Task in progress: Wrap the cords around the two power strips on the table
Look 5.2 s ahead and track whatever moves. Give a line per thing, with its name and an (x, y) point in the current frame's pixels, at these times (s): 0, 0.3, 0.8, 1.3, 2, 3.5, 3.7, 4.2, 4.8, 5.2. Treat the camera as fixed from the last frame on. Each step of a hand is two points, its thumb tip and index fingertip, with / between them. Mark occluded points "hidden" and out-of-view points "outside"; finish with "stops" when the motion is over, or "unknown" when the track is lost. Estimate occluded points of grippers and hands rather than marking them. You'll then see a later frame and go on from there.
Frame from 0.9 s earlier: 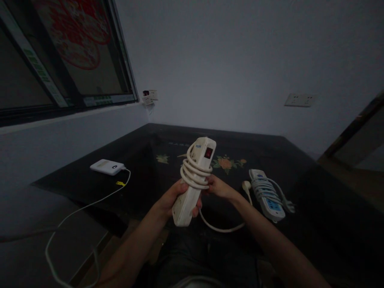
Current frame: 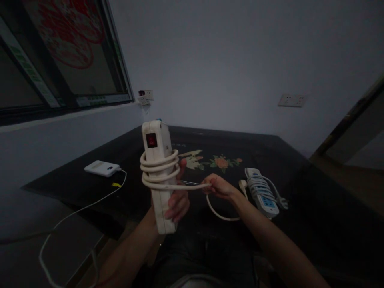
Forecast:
cream power strip with red switch and cord: (160, 174) (185, 188) (206, 203) (197, 184) (191, 172) (178, 145) (174, 149) (169, 135) (186, 134) (233, 186)
right hand: (213, 179)/(214, 190) (203, 180)/(207, 186) (196, 156)/(207, 160) (193, 167)/(199, 170) (199, 171)/(199, 178) (226, 184)/(224, 193) (223, 179)/(222, 186) (219, 158)/(217, 161) (230, 159)/(230, 168) (227, 154)/(233, 158)

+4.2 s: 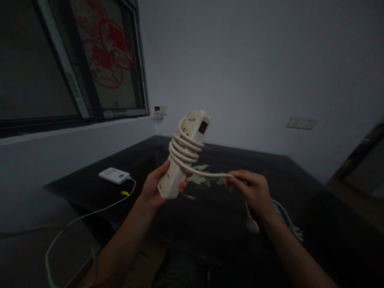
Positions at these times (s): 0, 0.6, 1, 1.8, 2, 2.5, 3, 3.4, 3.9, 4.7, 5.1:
cream power strip with red switch and cord: (184, 153) (199, 154) (241, 207) (215, 179) (213, 178) (215, 179) (240, 221) (240, 242) (233, 226) (239, 204) (242, 210)
left hand: (172, 161)/(184, 162) (183, 161)/(197, 166) (205, 209)/(219, 209) (212, 184)/(210, 186) (210, 182)/(210, 184) (210, 184)/(215, 186) (223, 219)/(227, 224) (229, 243)/(224, 226) (231, 221)/(231, 211) (235, 207)/(230, 198) (243, 224)/(242, 218)
right hand: (228, 178)/(225, 180) (239, 180)/(238, 189) (236, 174)/(240, 179) (231, 177)/(230, 183) (235, 190)/(233, 201) (237, 211)/(241, 218) unknown

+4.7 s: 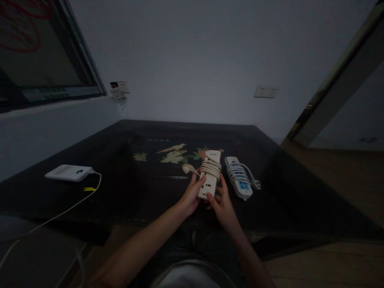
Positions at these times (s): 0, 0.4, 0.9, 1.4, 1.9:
cream power strip with red switch and cord: (210, 173) (214, 177) (217, 179) stops
left hand: (206, 177)/(203, 170) (214, 189)/(214, 184) (216, 189)/(212, 197) (209, 185)/(212, 168) (206, 190)/(219, 175)
right hand: (208, 194)/(220, 177) (217, 187)/(222, 172) (221, 187)/(225, 174) (222, 185)/(225, 173) (214, 194)/(222, 176)

